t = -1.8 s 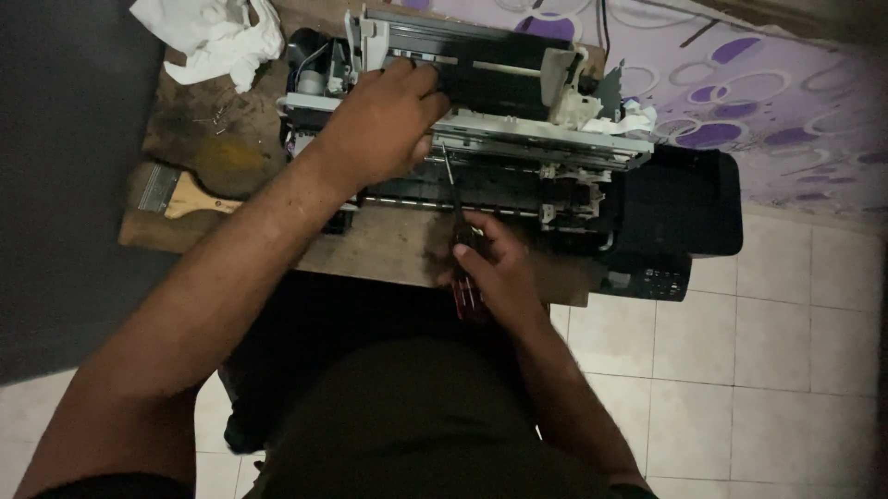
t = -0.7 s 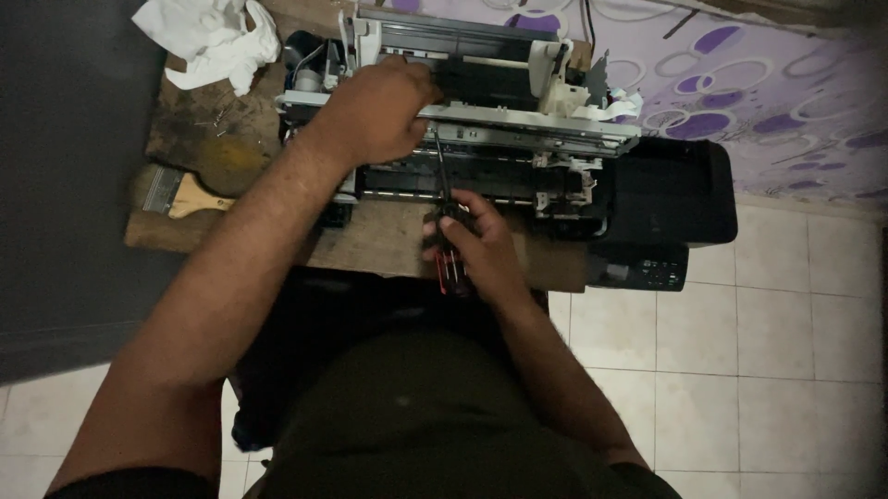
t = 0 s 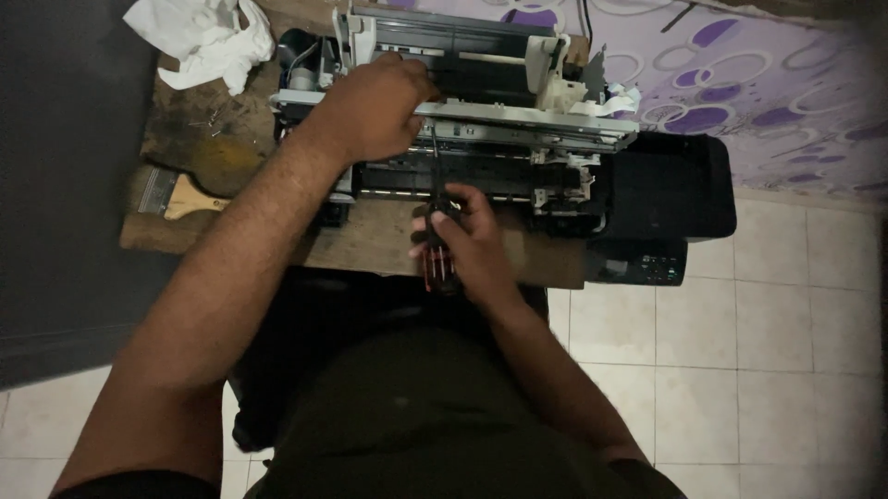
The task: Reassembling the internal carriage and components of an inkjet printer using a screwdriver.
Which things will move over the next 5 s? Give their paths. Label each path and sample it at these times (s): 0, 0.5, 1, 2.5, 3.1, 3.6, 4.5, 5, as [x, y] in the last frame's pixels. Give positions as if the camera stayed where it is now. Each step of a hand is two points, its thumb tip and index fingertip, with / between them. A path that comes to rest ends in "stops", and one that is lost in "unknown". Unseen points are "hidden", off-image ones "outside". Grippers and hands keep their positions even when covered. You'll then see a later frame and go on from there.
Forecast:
left hand: [411, 120]/[437, 95] [407, 112]/[428, 97] [420, 123]/[432, 103] [413, 118]/[420, 110] [415, 120]/[421, 113] [417, 114]/[423, 111] [419, 118]/[428, 107] [442, 123]/[427, 110]
right hand: [437, 215]/[445, 188] [432, 210]/[434, 200] [451, 205]/[424, 204] [425, 216]/[420, 218] [421, 219]/[428, 217] [418, 219]/[426, 215] [453, 208]/[427, 219] [458, 203]/[437, 217]

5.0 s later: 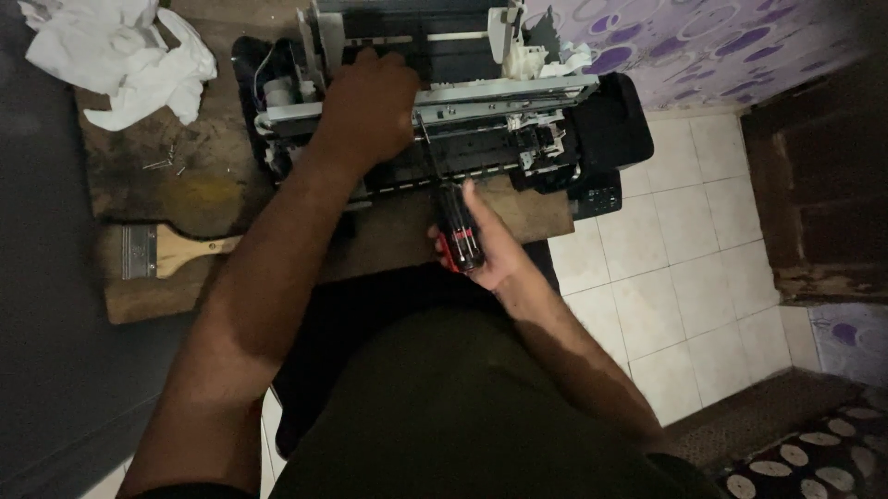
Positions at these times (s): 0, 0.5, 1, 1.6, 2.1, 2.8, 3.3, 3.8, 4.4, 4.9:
left hand: [429, 111]/[409, 101] [405, 117]/[403, 101] [398, 114]/[404, 102] [408, 108]/[410, 97] [396, 115]/[400, 102] [407, 114]/[404, 98] [399, 112]/[404, 98] [398, 112]/[408, 97] [401, 118]/[403, 101] [394, 117]/[402, 97]
right hand: [471, 184]/[439, 202] [472, 182]/[435, 209] [464, 190]/[435, 214] [476, 183]/[438, 201] [469, 185]/[444, 214] [453, 199]/[440, 202] [457, 194]/[451, 197] [455, 195]/[452, 202] [459, 194]/[444, 204] [460, 187]/[445, 199]

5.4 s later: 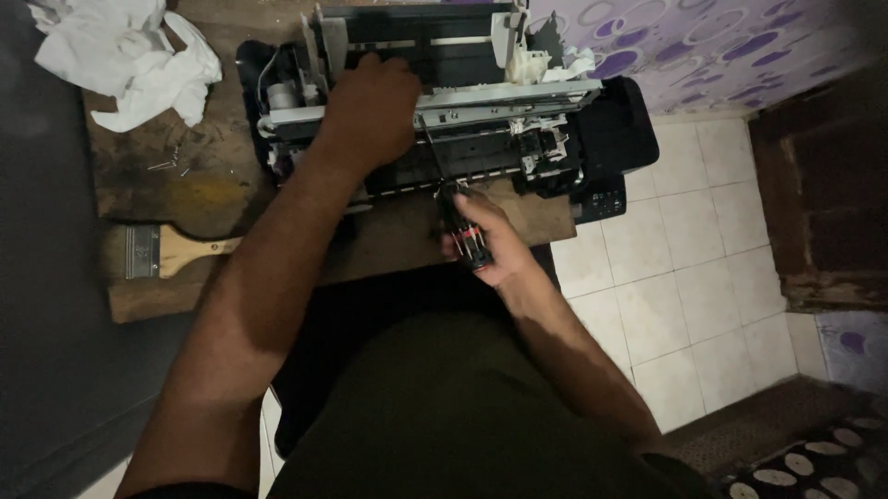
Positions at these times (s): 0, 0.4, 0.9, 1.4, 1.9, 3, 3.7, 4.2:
right hand: [455, 197]/[450, 202] [477, 178]/[445, 203] [470, 185]/[434, 216] [465, 194]/[437, 206] [440, 212]/[437, 212] [464, 191]/[436, 198] [462, 184]/[443, 196] [469, 184]/[442, 197]

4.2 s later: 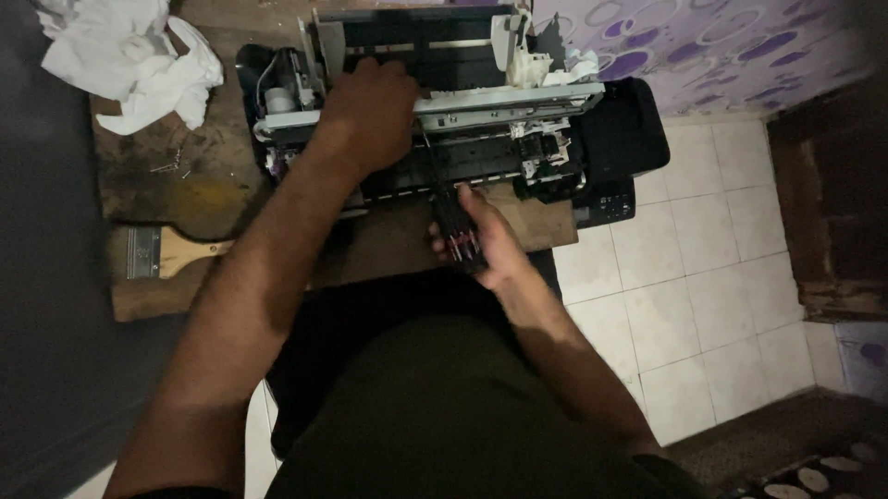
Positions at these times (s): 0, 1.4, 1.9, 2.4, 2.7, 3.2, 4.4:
black and red multi-bit screwdriver: [454, 225] [509, 216] [514, 214] [499, 220] [470, 221] [345, 248] [114, 74]
right hand: [465, 190]/[439, 203] [501, 220]/[484, 211] [506, 214]/[486, 201] [491, 242]/[472, 207] [475, 253]/[457, 204] [339, 294]/[337, 171] [442, 265]/[428, 228]

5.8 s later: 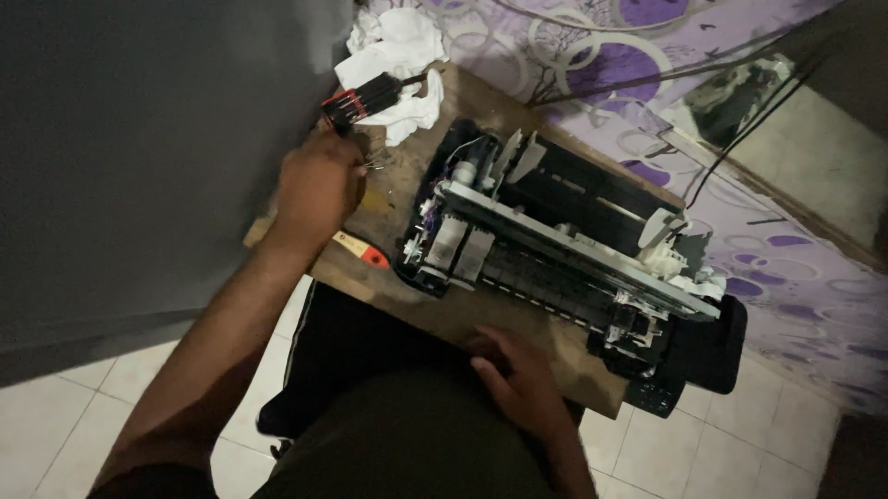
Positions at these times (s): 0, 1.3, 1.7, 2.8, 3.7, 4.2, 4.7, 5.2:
open inkjet printer chassis: [566, 252] [566, 252] [566, 252] [590, 282] [599, 304] [623, 341] stops
small metal wire spring: [370, 165] [461, 284] [475, 323] [778, 403] [721, 430] [679, 451] [694, 400] [709, 352]
left hand: [356, 173]/[352, 170] [438, 292]/[467, 252] [460, 321]/[480, 298] [434, 379]/[453, 355] [460, 280]/[446, 295] [493, 394]/[463, 389] [592, 266]/[650, 285] [607, 355]/[607, 333]
right hand: [476, 363]/[475, 327] [481, 298]/[490, 268] [495, 323]/[495, 310] [799, 418]/[798, 423] [738, 438]/[739, 434] [673, 466]/[668, 465] [631, 477]/[621, 461] [720, 468]/[707, 452]

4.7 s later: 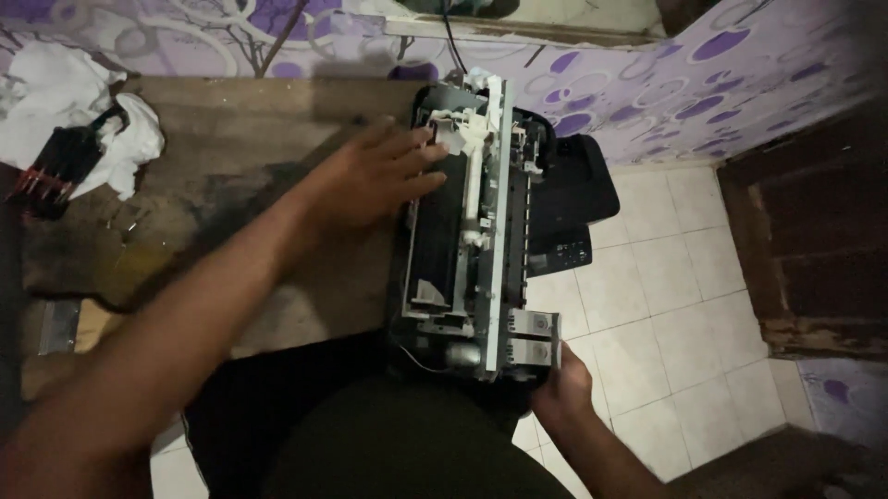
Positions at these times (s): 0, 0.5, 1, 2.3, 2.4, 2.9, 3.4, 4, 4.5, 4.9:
open inkjet printer chassis: [475, 233] [474, 238] [402, 246] [360, 235] [360, 235] [360, 235] [360, 235] [358, 245] stops
small metal wire spring: [561, 245] [551, 199] [541, 155] [375, 266] [373, 270] [375, 324] [357, 315] hidden hidden hidden
left hand: [391, 194]/[444, 179] [444, 263]/[435, 244] [412, 316]/[391, 323] [375, 278]/[363, 248] [368, 270]/[359, 248] [353, 326]/[364, 325] [345, 319]/[337, 325] [266, 225]/[270, 198] [259, 193]/[271, 189] [266, 219]/[275, 196]
right hand: [552, 341]/[539, 334] [617, 283]/[602, 277] [541, 165]/[538, 156] [392, 253]/[391, 265] [391, 259]/[390, 270] [382, 314]/[388, 315] [361, 295]/[369, 306] [378, 219]/[383, 224] [390, 232]/[382, 230] [378, 229]/[378, 232]

